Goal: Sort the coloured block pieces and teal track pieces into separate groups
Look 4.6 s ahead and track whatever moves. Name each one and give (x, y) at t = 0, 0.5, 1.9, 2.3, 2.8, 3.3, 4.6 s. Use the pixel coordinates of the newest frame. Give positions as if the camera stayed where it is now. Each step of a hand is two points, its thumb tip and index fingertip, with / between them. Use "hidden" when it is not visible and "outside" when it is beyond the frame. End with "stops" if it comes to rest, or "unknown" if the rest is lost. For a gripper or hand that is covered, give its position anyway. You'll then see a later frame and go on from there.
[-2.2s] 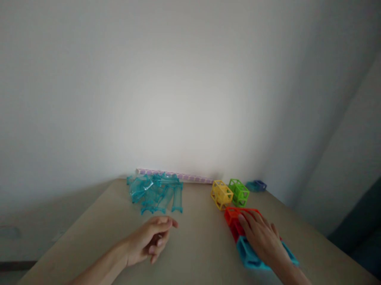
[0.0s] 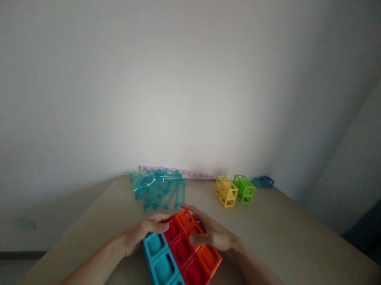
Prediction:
blue, red and orange block slab: (182, 252) (190, 252) (190, 250) (187, 254) (185, 257) stops
yellow cube-frame block: (226, 192) (226, 192) (236, 197) (229, 196) (217, 202) (199, 213) (159, 236)
green cube-frame block: (244, 188) (244, 188) (240, 180) (234, 180) (202, 188) (167, 203) (161, 191)
left hand: (172, 226)/(185, 220) (174, 224)/(182, 218) (173, 226)/(180, 219) (174, 223)/(183, 219) (171, 210)/(177, 210) (165, 203)/(166, 196) (159, 203)/(168, 210)
right hand: (193, 235)/(185, 208) (222, 189)/(245, 181) (238, 194)/(246, 186) (228, 193)/(233, 188) (222, 196)/(216, 192) (206, 201)/(194, 198) (197, 206)/(191, 196)

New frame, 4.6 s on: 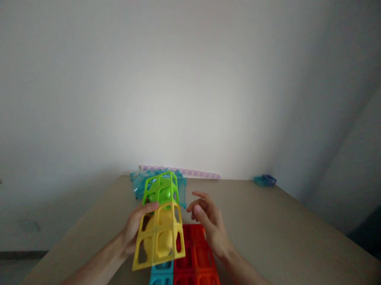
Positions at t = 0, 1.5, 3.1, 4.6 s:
yellow cube-frame block: (160, 236) (158, 195) (173, 204) (175, 213)
green cube-frame block: (161, 190) (135, 180) (149, 184) (157, 188)
left hand: (160, 203)/(168, 209) (147, 189)/(149, 182) (164, 200)/(160, 190) (173, 214)/(173, 196)
right hand: (198, 205)/(192, 195) (197, 198)/(193, 197) (182, 205)/(180, 190) (179, 200)/(176, 192)

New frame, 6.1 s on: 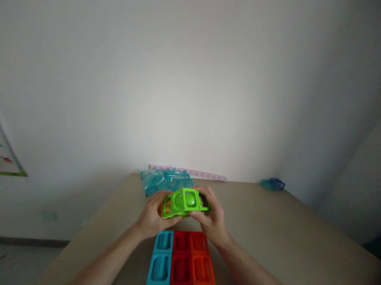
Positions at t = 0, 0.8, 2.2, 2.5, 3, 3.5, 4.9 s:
yellow cube-frame block: (168, 207) (161, 197) (168, 191) (158, 189) (174, 193) (175, 193) (161, 183)
green cube-frame block: (186, 203) (149, 179) (155, 177) (151, 173) (170, 171) (171, 168) (156, 166)
left hand: (180, 216)/(175, 200) (154, 181)/(152, 180) (169, 196)/(165, 183) (157, 188)/(161, 183) (174, 197)/(168, 179) (177, 207)/(159, 175) (167, 194)/(159, 178)
right hand: (190, 213)/(193, 191) (205, 191)/(202, 185) (205, 190)/(185, 187) (198, 191)/(188, 192) (186, 198)/(181, 192) (188, 196)/(179, 198) (203, 198)/(196, 188)

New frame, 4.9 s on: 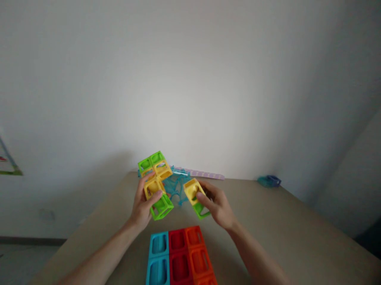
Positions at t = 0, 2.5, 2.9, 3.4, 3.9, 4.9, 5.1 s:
blue, red and orange block slab: (180, 258) hidden (179, 247) stops
yellow cube-frame block: (156, 180) (190, 212) (185, 213) (165, 189) (159, 193) (140, 182) (140, 182)
green cube-frame block: (151, 162) (197, 191) (199, 188) (171, 168) (171, 169) (147, 165) (148, 165)
left hand: (162, 190)/(155, 174) (183, 232)/(190, 198) (174, 235)/(184, 191) (161, 199)/(167, 177) (148, 197)/(159, 207) (134, 185)/(145, 172) (134, 185)/(146, 172)

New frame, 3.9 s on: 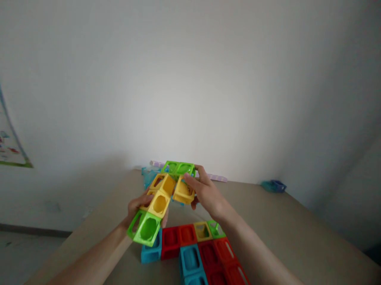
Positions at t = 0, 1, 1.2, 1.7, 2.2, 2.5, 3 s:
yellow cube-frame block: (167, 192) (147, 180) (148, 180) (148, 181) (150, 182) (154, 195) (150, 223)
green cube-frame block: (179, 169) (154, 164) (155, 164) (155, 165) (156, 165) (170, 173) (179, 204)
left hand: (156, 196)/(166, 206) (141, 183)/(152, 170) (142, 183)/(153, 171) (143, 183)/(155, 171) (144, 183)/(156, 173) (146, 192)/(163, 191) (159, 202)/(167, 226)
right hand: (184, 173)/(185, 171) outside/(135, 281) outside (151, 266)/(145, 261) (163, 261)/(158, 229) (176, 195)/(187, 166) (167, 223)/(165, 198)

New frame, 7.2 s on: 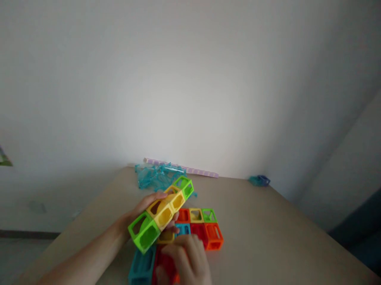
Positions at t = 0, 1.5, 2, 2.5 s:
yellow cube-frame block: (166, 207) (169, 214) (169, 241) (170, 275)
green cube-frame block: (183, 188) (170, 238) (180, 255) (192, 272)
left hand: (168, 194)/(177, 208) (169, 206)/(174, 209) (159, 191)/(182, 197) (148, 180)/(149, 188)

